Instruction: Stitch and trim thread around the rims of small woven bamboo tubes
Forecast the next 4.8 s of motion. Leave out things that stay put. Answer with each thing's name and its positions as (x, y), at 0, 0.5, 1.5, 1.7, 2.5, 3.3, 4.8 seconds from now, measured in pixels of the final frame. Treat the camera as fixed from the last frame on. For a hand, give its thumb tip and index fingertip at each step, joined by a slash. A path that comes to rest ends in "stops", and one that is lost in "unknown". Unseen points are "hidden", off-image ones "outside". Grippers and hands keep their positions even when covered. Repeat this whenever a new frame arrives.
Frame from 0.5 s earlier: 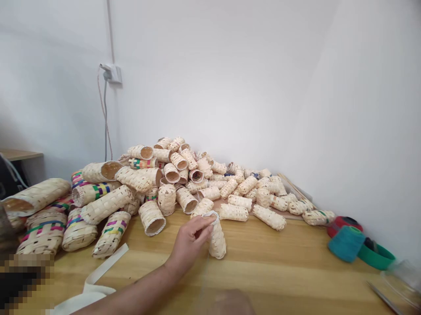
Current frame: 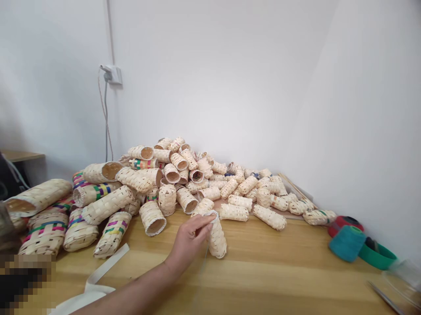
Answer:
needle with thin thread: hidden hidden (229, 234) (232, 236) (226, 250) (227, 257) (239, 235)
left hand: (213, 225)/(219, 220) (211, 224)/(211, 227) (218, 237)/(223, 236) (215, 230)/(219, 230) (222, 242)/(226, 246) (220, 238)/(225, 241) (212, 222)/(214, 223)

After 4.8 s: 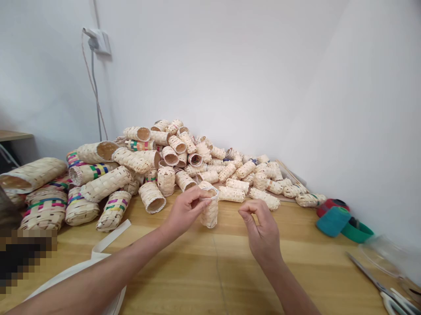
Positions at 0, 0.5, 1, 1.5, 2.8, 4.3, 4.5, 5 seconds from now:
small woven bamboo tube with white rim: (210, 208) (210, 202) (209, 219) (212, 227) (213, 233) (217, 235) (215, 233) (215, 220)
needle with thin thread: (237, 212) (222, 222) (263, 200) (231, 213) (228, 225) (232, 226) (226, 223) (228, 219)
left hand: (211, 200)/(213, 202) (204, 194)/(204, 196) (212, 206)/(212, 209) (219, 218)/(220, 220) (225, 229)/(225, 233) (228, 234)/(227, 239) (226, 228)/(223, 233) (208, 199)/(208, 203)
right hand: (243, 209)/(241, 215) (222, 224)/(223, 231) (265, 196)/(261, 201) (237, 213)/(230, 213) (232, 221)/(226, 230) (232, 224)/(232, 230) (230, 219)/(226, 218) (232, 219)/(224, 200)

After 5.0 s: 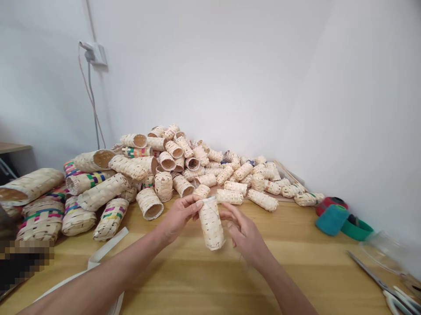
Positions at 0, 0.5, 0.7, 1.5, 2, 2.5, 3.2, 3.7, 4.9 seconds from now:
small woven bamboo tube with white rim: (212, 224) (210, 225) (215, 223) (213, 220) (202, 203) (215, 207) (209, 211) (210, 211) (205, 205)
needle with thin thread: (225, 222) (231, 215) (240, 226) hidden hidden (255, 246) (222, 220) (246, 221) hidden
left hand: (204, 203)/(204, 207) (203, 202)/(203, 207) (206, 205)/(207, 208) (212, 209)/(208, 216) (199, 200)/(199, 205) (210, 208)/(212, 205) (208, 210)/(215, 203) (204, 204)/(208, 200) (200, 200)/(204, 196)
right hand: (229, 222)/(221, 203) (234, 211)/(232, 219) (246, 211)/(238, 198) (220, 286)/(209, 271) unknown

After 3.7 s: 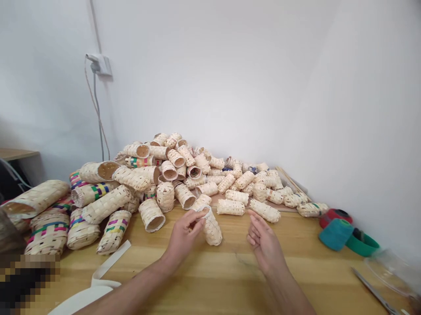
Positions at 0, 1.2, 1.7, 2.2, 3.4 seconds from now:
small woven bamboo tube with white rim: (211, 227) (207, 220) (204, 218) (201, 217) (207, 221)
needle with thin thread: (247, 236) hidden hidden (281, 262) (216, 233)
left hand: (206, 220)/(210, 215) (201, 214)/(206, 209) (200, 213)/(199, 216) (197, 213)/(198, 215) (207, 227)/(207, 230)

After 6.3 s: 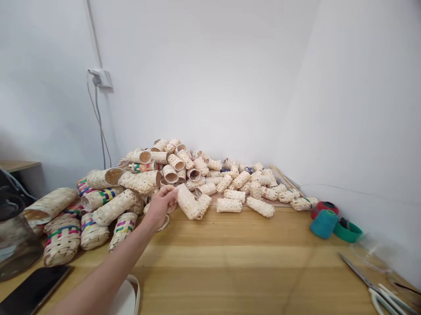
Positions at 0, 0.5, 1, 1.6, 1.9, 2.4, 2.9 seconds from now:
small woven bamboo tube with white rim: (187, 202) (212, 243) (210, 245) stops
needle with thin thread: hidden hidden (220, 225) (221, 234) stops
left hand: (179, 190)/(177, 193) (214, 231)/(217, 235) (216, 234)/(215, 239) (216, 240)/(217, 243) (217, 241)/(217, 244) stops

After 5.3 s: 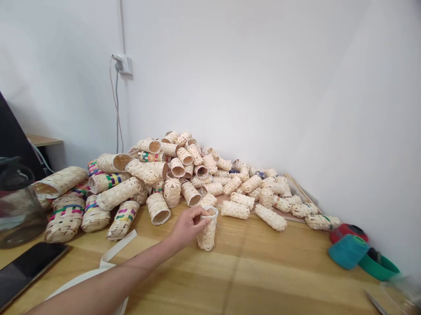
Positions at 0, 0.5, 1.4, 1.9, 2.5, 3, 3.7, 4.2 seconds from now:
small woven bamboo tube with white rim: (207, 229) (208, 231) (207, 231) (208, 230) (208, 230) (212, 234) (212, 247) (212, 251)
needle with thin thread: hidden hidden (237, 225) (222, 241) (299, 244) (256, 215) (231, 231) (225, 239)
left hand: (211, 219)/(209, 223) (212, 224)/(210, 229) (211, 223)/(219, 219) (210, 220)/(217, 216) (212, 221)/(219, 218) (211, 220)/(213, 220) (219, 236)/(218, 239) (222, 247)/(220, 252)

